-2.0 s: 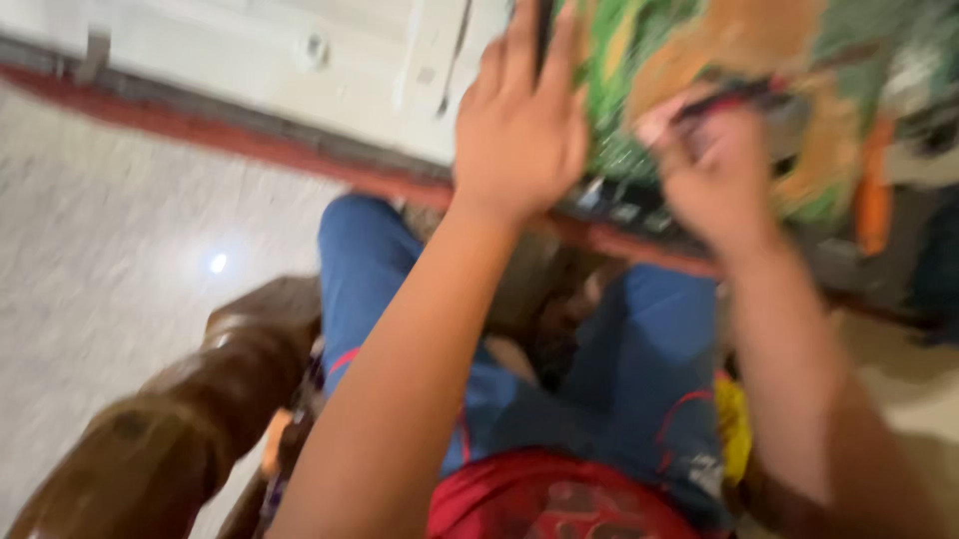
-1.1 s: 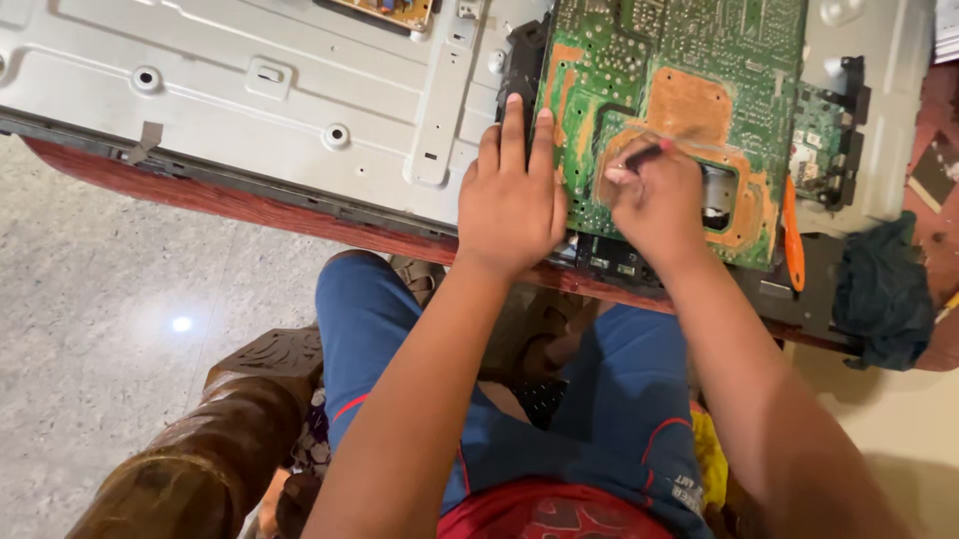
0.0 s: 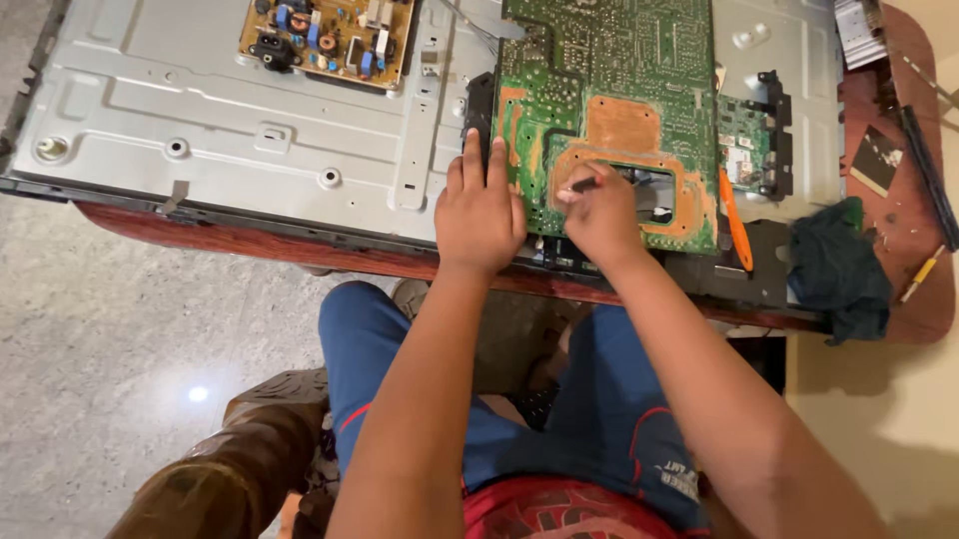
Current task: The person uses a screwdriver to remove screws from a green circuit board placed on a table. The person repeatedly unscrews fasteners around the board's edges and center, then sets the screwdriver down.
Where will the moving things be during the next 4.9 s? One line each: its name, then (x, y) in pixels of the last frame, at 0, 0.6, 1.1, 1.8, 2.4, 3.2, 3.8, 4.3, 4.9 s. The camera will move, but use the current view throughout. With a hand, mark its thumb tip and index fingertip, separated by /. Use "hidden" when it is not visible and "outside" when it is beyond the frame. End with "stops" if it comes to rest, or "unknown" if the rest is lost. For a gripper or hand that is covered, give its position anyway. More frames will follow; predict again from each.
red and black screwdriver tool: (586, 184) (572, 175) (587, 188) (623, 203) (662, 204) (603, 221) (598, 181) (629, 160) (596, 125)
large green circuit board: (608, 99) (610, 110) (617, 104) (621, 108) (616, 96) (621, 119) (610, 116) (603, 101) (595, 109)
left hand: (510, 191)/(495, 140) (510, 194)/(496, 145) (513, 190)/(498, 139) (515, 179)/(502, 152) (563, 171)/(545, 123) (512, 146)/(514, 108) (514, 149)/(521, 114) (501, 141)/(518, 115) (496, 142)/(514, 120)
right hand: (574, 195)/(572, 193) (568, 188)/(569, 179) (563, 179)/(565, 182) (588, 190)/(589, 176) (627, 187)/(636, 192) (571, 208)/(589, 217) (561, 181)/(577, 187) (574, 167)/(584, 163) (559, 159)/(573, 126)

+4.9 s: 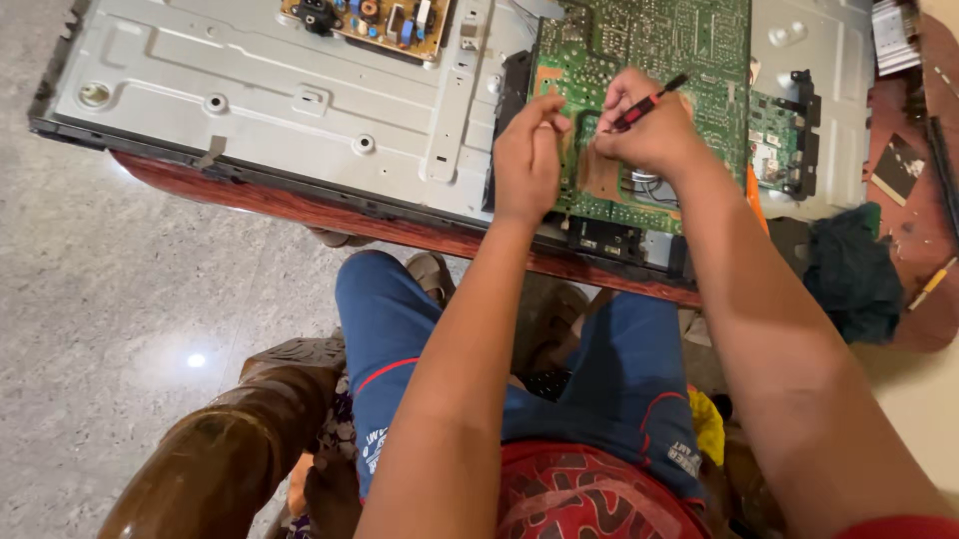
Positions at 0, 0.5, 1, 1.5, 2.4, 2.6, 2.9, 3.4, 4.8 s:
red and black screwdriver tool: (637, 111) (627, 160) (623, 128) (614, 166) (628, 163) (701, 195) (709, 320) (801, 131) (740, 150)
large green circuit board: (641, 93) (644, 94) (657, 88) (659, 87) (655, 92) (669, 88) stops
left hand: (540, 122)/(559, 101) (538, 123)/(557, 104) (544, 129)/(564, 110) (551, 132)/(571, 115) (565, 143)/(577, 132) (579, 151)/(590, 129) (633, 183)/(613, 118) (631, 207)/(615, 142) (604, 170)/(615, 145)
right hand: (597, 143)/(614, 110) (598, 162)/(615, 162) (594, 156)/(612, 152) (602, 171)/(615, 168) (606, 188)/(625, 180) (677, 211)/(696, 175) (658, 361)/(659, 351) (760, 178)/(780, 164) (708, 171)/(714, 167)

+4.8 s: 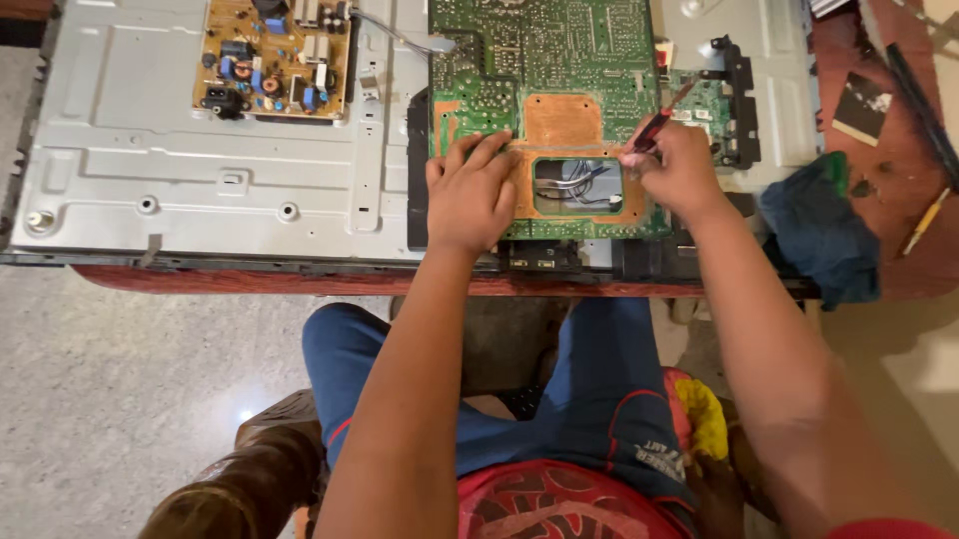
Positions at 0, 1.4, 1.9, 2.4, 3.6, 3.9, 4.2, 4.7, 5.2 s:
red and black screwdriver tool: (650, 132) (625, 159) (710, 185) (755, 264) (649, 164) (654, 165) (658, 165) (664, 165) (666, 169)
large green circuit board: (547, 96) (542, 104) (543, 95) (543, 101) (537, 115) (537, 120) (538, 121) (538, 128) (538, 130)
right hand: (626, 159)/(629, 154) (624, 188)/(632, 184) (668, 225)/(692, 189) (712, 291)/(732, 265) (655, 123)/(658, 147) (669, 138)/(682, 126) (652, 151)/(663, 151) (670, 134)/(662, 188) (677, 148)/(685, 143)

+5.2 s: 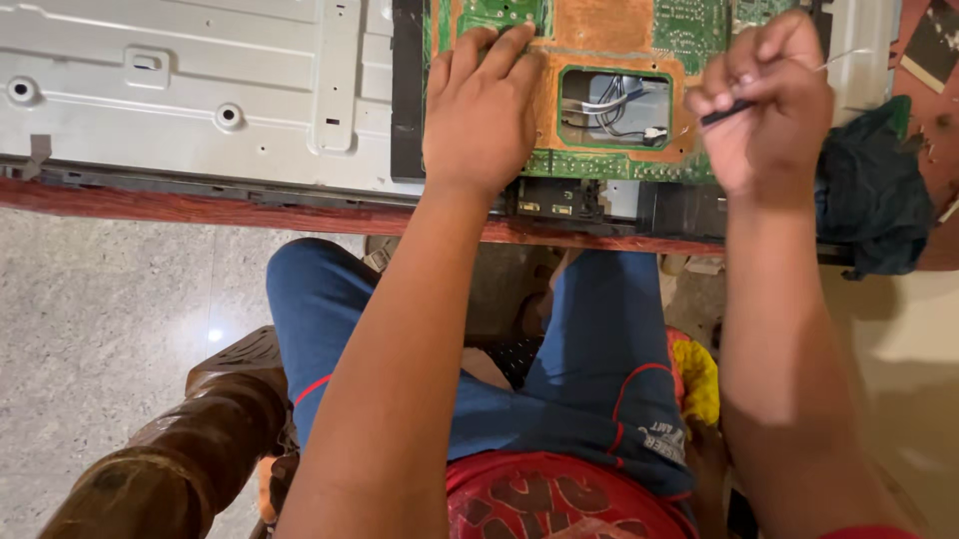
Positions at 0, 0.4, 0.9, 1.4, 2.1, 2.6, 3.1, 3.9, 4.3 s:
red and black screwdriver tool: (734, 106) (737, 101) (746, 125) (717, 115) (751, 133) (733, 113) (737, 113) (735, 61) (734, 75)
large green circuit board: (578, 30) (574, 37) (581, 39) (583, 24) (582, 32) (567, 25) (583, 23) (569, 3) outside
left hand: (520, 90)/(536, 56) (520, 89)/(536, 59) (520, 95)/(535, 58) (525, 92)/(541, 57) (522, 91)/(537, 55) (520, 88)/(533, 48) (529, 87)/(543, 47) (525, 83)/(537, 34) (517, 92)/(531, 46)
right hand: (756, 80)/(769, 73) (807, 47)/(752, 55) (824, 99)/(759, 147) (744, 94)/(712, 143) (820, 94)/(760, 146) (777, 73)/(743, 122) (764, 51)/(732, 110) outside/(744, 31) (774, 6)/(731, 92)

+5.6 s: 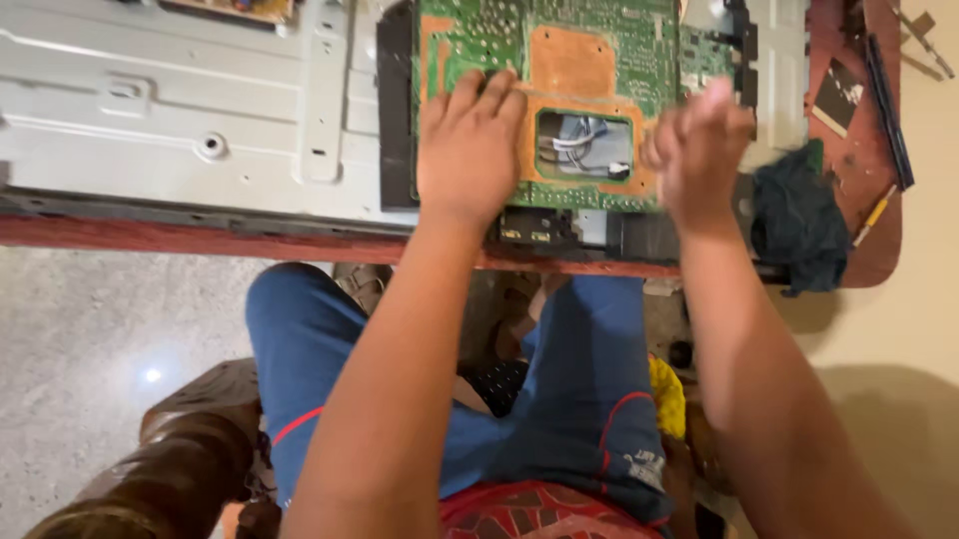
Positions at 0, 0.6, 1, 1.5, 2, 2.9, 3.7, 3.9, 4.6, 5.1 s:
red and black screwdriver tool: (697, 142) (693, 101) (681, 180) (690, 110) (715, 136) (693, 128) (687, 161) (691, 163) (685, 133) (693, 133)
large green circuit board: (551, 51) (549, 50) (549, 64) (552, 53) (557, 59) (558, 80) (559, 74) (554, 64) (555, 33) (556, 53)
right hand: (727, 93)/(702, 149) (739, 38)/(705, 89) (708, 134)/(685, 181) (717, 42)/(689, 94) (800, 95)/(737, 131) (726, 73)/(693, 123) (715, 123)/(690, 166) (726, 141)/(695, 175) (716, 77)/(683, 121) (725, 93)/(693, 144)

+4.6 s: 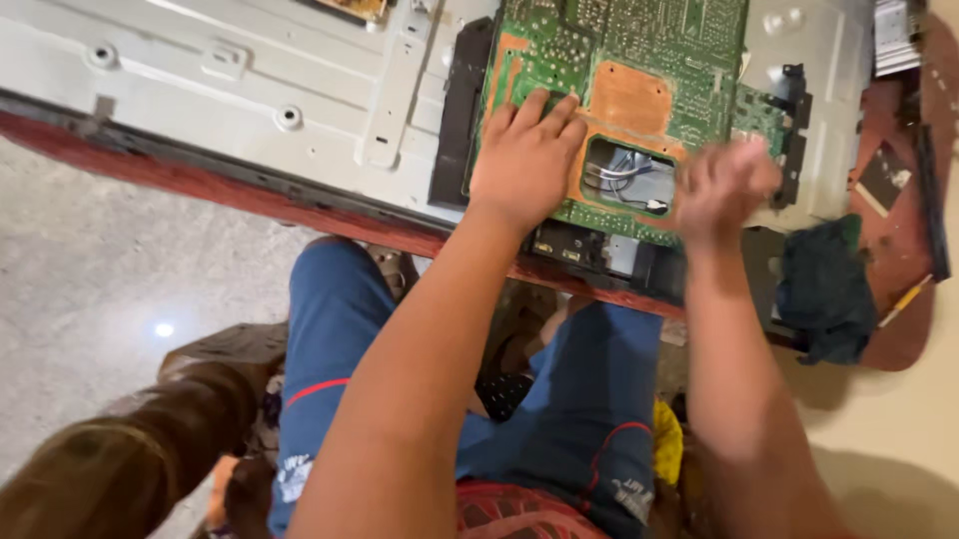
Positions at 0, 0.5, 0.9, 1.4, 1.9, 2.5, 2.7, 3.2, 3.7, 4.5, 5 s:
red and black screwdriver tool: (722, 183) (730, 182) (699, 181) (855, 228) (774, 318) (708, 268) (692, 260) (698, 267) (699, 263) (709, 246) (725, 223)
large green circuit board: (617, 72) (615, 89) (609, 84) (612, 97) (619, 78) (622, 82) (625, 84) (622, 86) (618, 91) (611, 100) (608, 106)
right hand: (759, 135)/(721, 171) (767, 150)/(729, 193) (735, 150)/(712, 185) (956, 244)/(855, 240) (777, 315)/(764, 295) (678, 237)/(696, 247) (665, 231)/(681, 244) (673, 233)/(690, 243) (670, 236)/(685, 239) (672, 218)/(686, 229) (684, 200)/(700, 205)

